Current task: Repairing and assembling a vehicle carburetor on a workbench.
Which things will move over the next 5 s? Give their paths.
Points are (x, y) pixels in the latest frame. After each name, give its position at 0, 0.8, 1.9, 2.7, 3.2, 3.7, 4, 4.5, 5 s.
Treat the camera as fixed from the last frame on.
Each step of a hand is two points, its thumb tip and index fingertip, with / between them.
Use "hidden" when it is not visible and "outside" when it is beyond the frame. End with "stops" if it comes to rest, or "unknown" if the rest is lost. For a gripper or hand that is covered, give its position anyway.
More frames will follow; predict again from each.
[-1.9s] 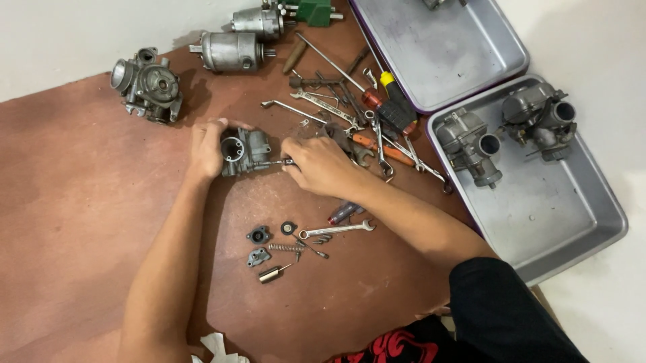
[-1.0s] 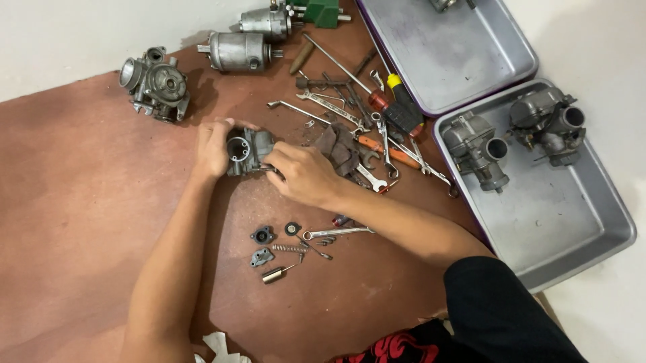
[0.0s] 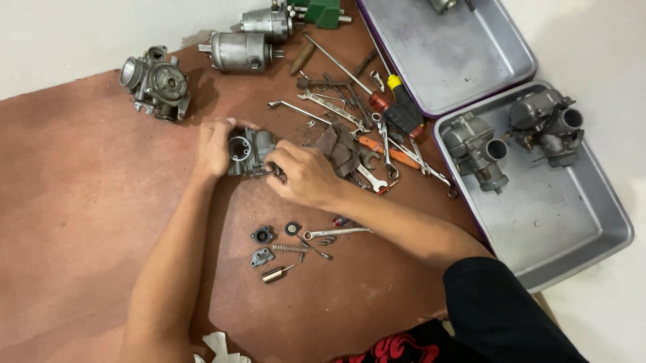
grey metal float bowl cover: (264, 144) (267, 156) (278, 157) (280, 157) (298, 196) (288, 202) (282, 206) stops
brown-handled screwdriver: hidden (310, 239) hidden hidden (285, 179) (256, 214) (264, 188) (277, 145) (273, 140)
left hand: (241, 118)/(252, 127) (230, 128)/(253, 136) (229, 121)/(257, 126) (214, 121)/(243, 133) (213, 119)/(244, 134) (215, 120)/(244, 134) (216, 120)/(245, 134) (234, 108)/(244, 126) (236, 126)/(256, 126)
right hand: (271, 168)/(269, 160) (324, 243)/(329, 245) (267, 180)/(260, 136) (275, 181)/(262, 131) (302, 207)/(293, 172) (280, 230)/(258, 192) (271, 188)/(270, 162) (269, 157)/(270, 160) (261, 149)/(272, 147)

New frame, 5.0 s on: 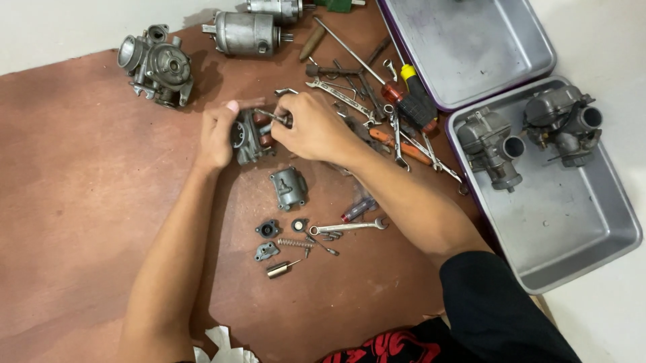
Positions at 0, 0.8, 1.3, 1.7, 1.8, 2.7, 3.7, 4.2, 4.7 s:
brown-handled screwdriver: (284, 120) (298, 132) (294, 148) (294, 150) (294, 150) (304, 169) stops
translucent screwdriver with red cap: (356, 211) (356, 211) (356, 211) (356, 211) (356, 211) (352, 217) (267, 87) (264, 94) (264, 97)
left hand: (246, 103)/(265, 104) (249, 124)/(272, 110) (240, 131)/(270, 113) (236, 134)/(267, 116) (236, 134)/(265, 116) (239, 131)/(268, 112) (234, 131)/(259, 114) stops
right hand: (272, 129)/(283, 127) (306, 142)/(305, 135) (295, 154)/(301, 146) (298, 156)/(300, 147) (298, 155)/(300, 147) (363, 209)/(366, 208) (260, 98)/(257, 63) (253, 105)/(257, 71) (244, 109)/(261, 79)

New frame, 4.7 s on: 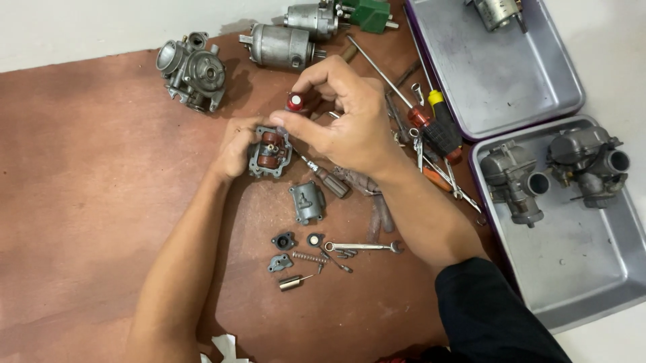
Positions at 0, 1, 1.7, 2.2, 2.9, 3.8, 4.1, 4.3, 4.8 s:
translucent screwdriver with red cap: (292, 108) (291, 112) (288, 113) (287, 120) (282, 119) (283, 112) (277, 116) (278, 119) (282, 107)
left hand: (256, 139)/(280, 126) (255, 137)/(276, 128) (254, 135)/(278, 123) (256, 133)/(279, 126) (255, 130)/(272, 135) (251, 134)/(274, 122) (252, 132)/(269, 132) (255, 132)/(271, 132) (249, 127)/(273, 119)
right hand: (275, 118)/(295, 91) (273, 123)/(296, 96) (284, 124)/(279, 97) (270, 129)/(271, 102) (270, 131)/(265, 107) (284, 118)/(272, 95) (286, 119)/(270, 92) (266, 134)/(265, 107) (281, 111)/(265, 80)

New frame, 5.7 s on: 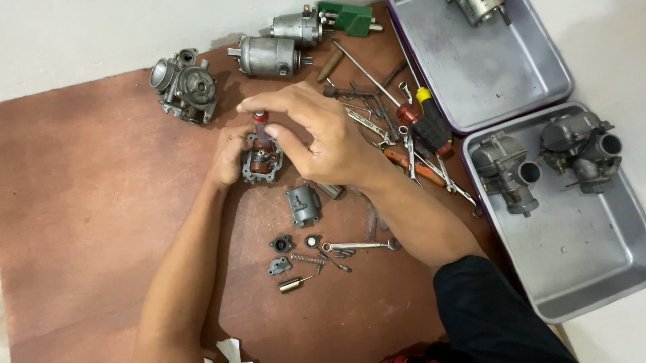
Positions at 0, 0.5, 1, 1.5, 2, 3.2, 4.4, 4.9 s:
translucent screwdriver with red cap: (261, 126) (267, 132) (266, 129) (264, 128) (270, 123) (278, 146) (288, 115) (286, 119)
left hand: (247, 138)/(269, 141) (249, 142)/(269, 143) (251, 140)/(262, 149) (248, 141)/(270, 141) (246, 137)/(271, 134) (253, 149)/(273, 134) stops
right hand: (271, 128)/(250, 104) (253, 148)/(241, 110) (253, 137)/(245, 114) (255, 140)/(246, 107) (259, 129)/(249, 97) (270, 160)/(276, 152) (272, 120)/(262, 95) (270, 124)/(259, 98)

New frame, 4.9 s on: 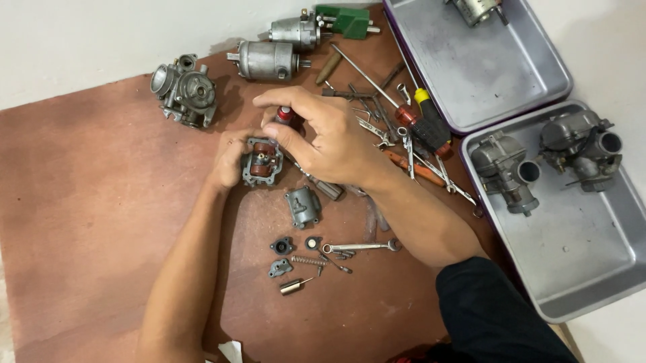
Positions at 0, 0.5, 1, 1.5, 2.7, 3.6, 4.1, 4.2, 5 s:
translucent screwdriver with red cap: (282, 120) (280, 121) (270, 135) (267, 134) (270, 131) (264, 131) (264, 134) (263, 129) (263, 134)
right hand: (266, 125)/(255, 99) (267, 127)/(251, 99) (267, 140)/(255, 119) (257, 138)/(249, 120) (275, 128)/(250, 109) (265, 129)/(248, 111) (253, 138)/(244, 113) (262, 131)/(246, 115) (253, 138)/(244, 116)

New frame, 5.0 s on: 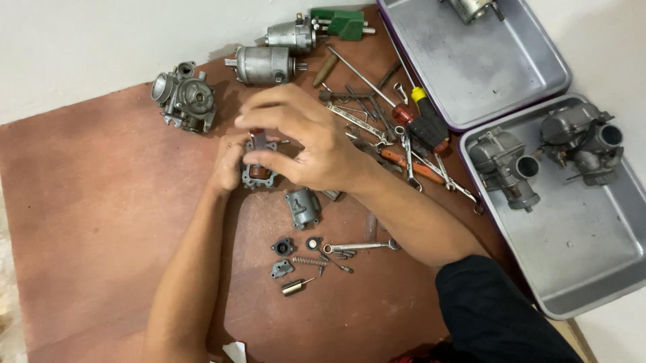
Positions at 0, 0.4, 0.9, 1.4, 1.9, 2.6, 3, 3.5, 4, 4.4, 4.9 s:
left hand: (256, 151)/(274, 146) (253, 151)/(273, 143) (253, 153)/(270, 145) (249, 150)/(262, 149) (252, 153)/(268, 146) (251, 151)/(264, 146) (252, 145)/(270, 145) (250, 153)/(260, 151) (250, 146)/(266, 145) (254, 150)/(270, 144) (255, 149)/(275, 143)
right hand: (249, 143)/(239, 122) (252, 144)/(242, 125) (260, 128)/(243, 109) (250, 147)/(247, 129) (257, 137)/(242, 120) (265, 128)/(245, 111) (250, 144)/(241, 128) (256, 135)/(241, 113) (247, 145)/(241, 126) (259, 132)/(244, 125) (252, 141)/(243, 123)

